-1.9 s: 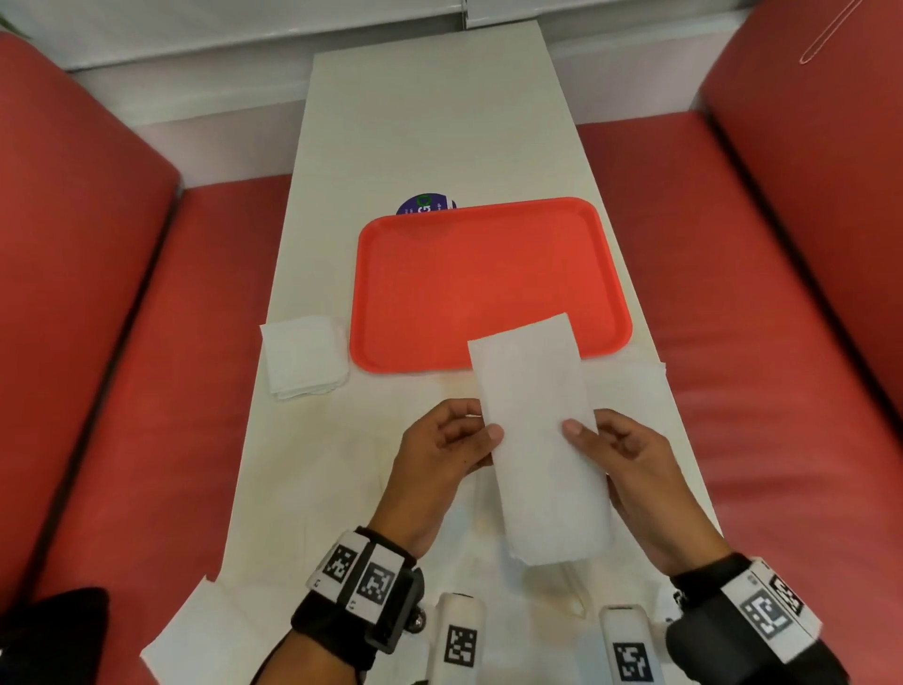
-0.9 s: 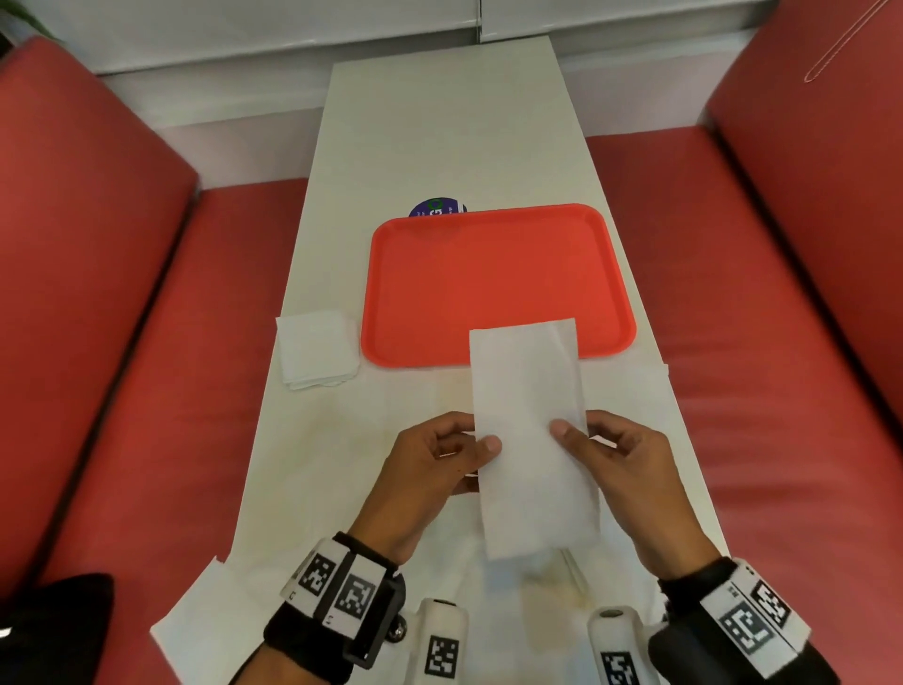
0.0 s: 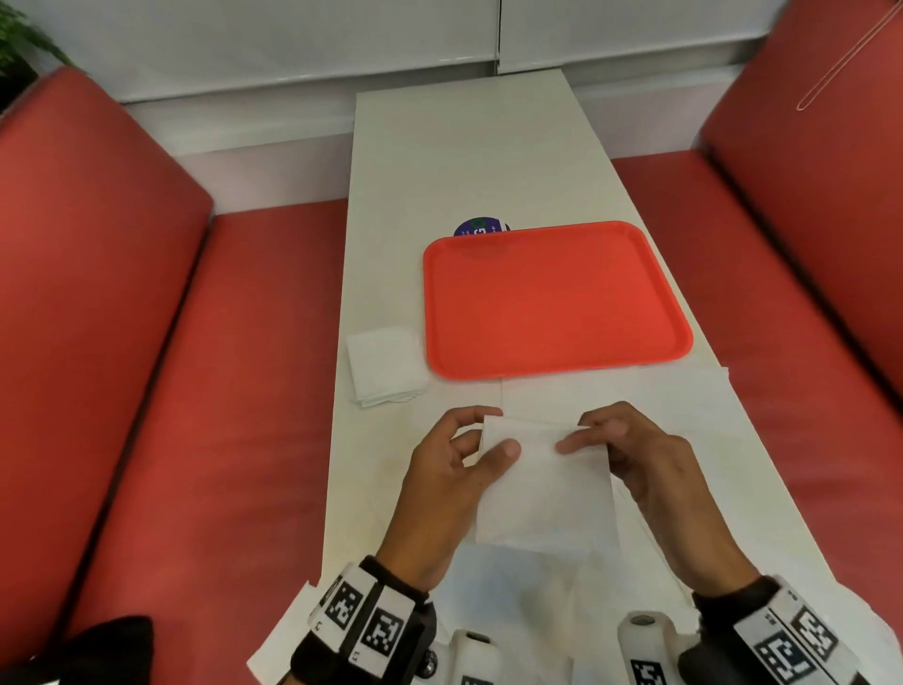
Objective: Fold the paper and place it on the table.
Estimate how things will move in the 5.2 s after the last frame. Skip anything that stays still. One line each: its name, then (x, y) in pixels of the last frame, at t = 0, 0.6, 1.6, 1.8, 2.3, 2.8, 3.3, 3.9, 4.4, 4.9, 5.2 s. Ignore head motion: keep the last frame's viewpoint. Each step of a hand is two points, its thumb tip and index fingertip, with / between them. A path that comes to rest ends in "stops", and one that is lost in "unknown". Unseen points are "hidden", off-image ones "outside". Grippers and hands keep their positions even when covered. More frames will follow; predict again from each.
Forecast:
white paper napkin: (547, 486) (515, 483) (484, 439) (496, 414) (471, 397) (384, 359) stops
white paper napkin: hidden hidden hidden hidden hidden hidden (532, 501) (650, 504) (670, 455) (678, 440) (691, 492)
left hand: (511, 449)/(502, 420) (495, 423)/(509, 425) (415, 366)/(431, 382) (467, 413)/(471, 414) (457, 373)/(459, 363) (380, 352)/(348, 335) (461, 418)/(452, 395) (605, 460)/(562, 390) (664, 438)/(651, 419) (663, 445)/(659, 416) (650, 451)/(655, 428)
right hand: (594, 427)/(567, 455) (521, 451)/(564, 442) (512, 404)/(510, 416) (501, 393)/(498, 405) (498, 356)/(484, 357) (576, 483)/(573, 448) (576, 468)/(576, 464) (639, 453)/(631, 403) (707, 460)/(695, 389) (709, 458)/(707, 419) (719, 450)/(702, 427)

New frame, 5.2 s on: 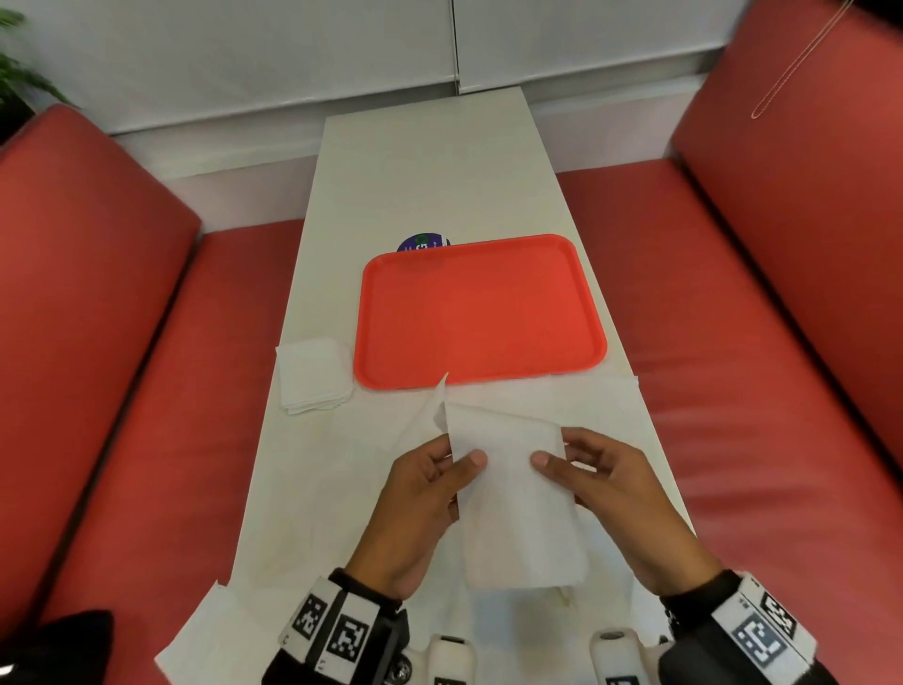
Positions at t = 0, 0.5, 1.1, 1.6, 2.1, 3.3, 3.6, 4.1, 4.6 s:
white paper napkin: (514, 494) (504, 494) (425, 511) (340, 510) (326, 442) (400, 395) (442, 435) (471, 473) (505, 446)
left hand: (478, 457)/(494, 435) (453, 479)/(482, 465) (359, 454)/(372, 429) (339, 458)/(348, 461) (308, 422)/(320, 421) (364, 409)/(385, 418) (376, 408)/(377, 414) (453, 445)/(471, 426) (450, 461)/(458, 431)
right hand: (538, 455)/(533, 434) (542, 471)/(531, 434) (450, 473)/(468, 459) (332, 470)/(339, 459) (362, 407)/(367, 429) (403, 392)/(418, 403) (467, 407)/(474, 420) (500, 456)/(515, 425) (545, 446)/(531, 432)

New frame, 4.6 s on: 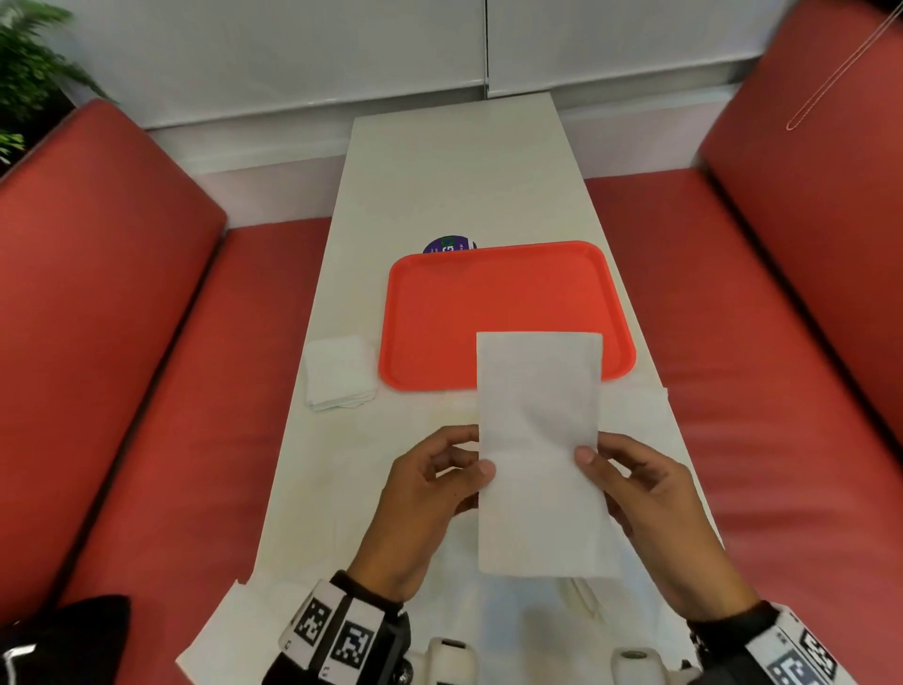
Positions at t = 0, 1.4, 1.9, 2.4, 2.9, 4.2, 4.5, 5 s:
white paper napkin: (543, 453) (519, 550) (463, 535) (362, 391) (347, 372) stops
white paper napkin: hidden hidden hidden hidden hidden (503, 530) (505, 537) (554, 497)
left hand: (487, 466)/(496, 436) (499, 478)/(507, 483) (385, 449)/(405, 459) (326, 362)/(327, 371) (317, 344)/(301, 345) (348, 381)/(351, 370) (363, 391)/(368, 376) (508, 492)/(501, 452)
right hand: (585, 456)/(570, 440) (537, 503)/(531, 488) (469, 482)/(463, 491) (472, 425)/(466, 424) (501, 466)/(497, 473) (547, 558)/(554, 509) (559, 518)/(556, 506) (559, 458)/(586, 478)

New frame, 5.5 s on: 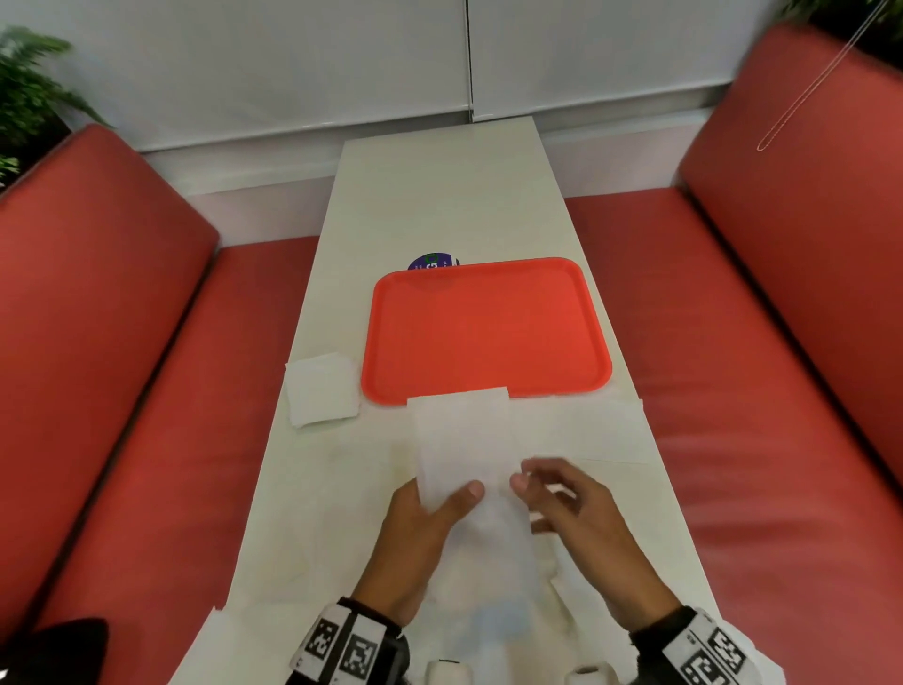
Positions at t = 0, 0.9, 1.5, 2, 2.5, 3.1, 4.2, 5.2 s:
white paper napkin: (473, 494) (552, 508) (555, 515) (568, 552) (537, 537) (491, 515) (321, 390) (319, 390)
left hand: (479, 485)/(480, 465) (492, 470)/(489, 472) (512, 498)/(529, 482) (509, 502)/(540, 513) (523, 488)/(511, 464) (470, 479)/(460, 450) (315, 368)/(304, 376) (490, 516)/(473, 490)
right hand: (509, 480)/(513, 473) (587, 499)/(583, 505) (596, 497)/(582, 493) (621, 498)/(585, 507) (565, 502)/(563, 477) (583, 456)/(581, 434) (546, 493)/(534, 450) (588, 529)/(585, 514)

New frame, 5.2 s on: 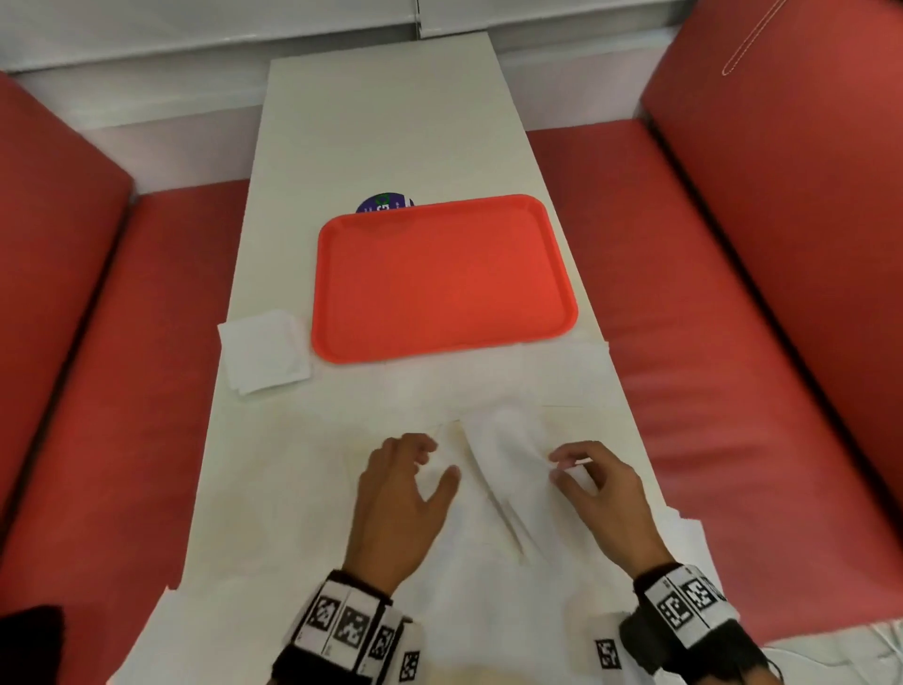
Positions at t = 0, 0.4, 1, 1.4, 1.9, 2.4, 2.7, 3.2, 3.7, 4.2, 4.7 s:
white paper napkin: (515, 473) (467, 407) (494, 445) (508, 479) (495, 489) (447, 501) (384, 477) (260, 344) stops
white paper napkin: hidden hidden hidden hidden hidden hidden hidden hidden hidden (559, 525) (573, 542)
left hand: (458, 474)/(439, 448) (448, 409)/(449, 409) (444, 414)/(456, 405) (421, 449)/(459, 457) (468, 418)/(476, 417) (435, 433)/(439, 436) (299, 412)/(322, 403) (238, 330)/(240, 333) (239, 333)/(199, 335) (393, 468)/(390, 462) (491, 520)/(498, 519)
right hand: (558, 475)/(555, 462) (536, 460)/(540, 448) (511, 415)/(501, 399) (555, 421)/(518, 420) (521, 442)/(506, 431) (454, 432)/(442, 442) (393, 412)/(387, 422) (409, 376)/(407, 376) (526, 439)/(528, 451) (639, 557)/(633, 493) (631, 527)/(640, 521)

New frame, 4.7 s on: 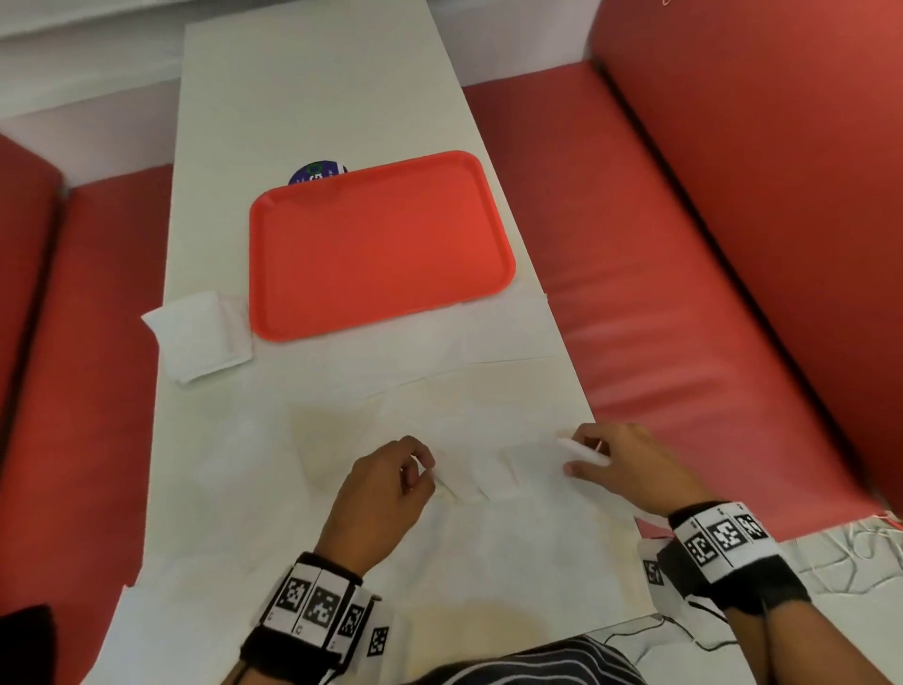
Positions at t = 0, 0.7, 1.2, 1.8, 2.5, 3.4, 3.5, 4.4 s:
white paper napkin: (515, 487) (476, 408) (475, 422) (477, 443) (453, 431) (373, 483) (344, 493) (223, 338)
left hand: (427, 474)/(433, 472) (420, 382)/(430, 379) (421, 396)/(432, 390) (387, 426)/(443, 425) (421, 435)/(424, 383) (324, 430)/(331, 431) (291, 439)/(298, 442) (171, 300)/(168, 305)
right hand: (564, 467)/(573, 460) (520, 386)/(511, 388) (521, 380)/(511, 382) (533, 387)/(494, 392) (488, 391)/(481, 363) (379, 427)/(371, 421) (333, 437)/(331, 430) (348, 421)/(348, 423)

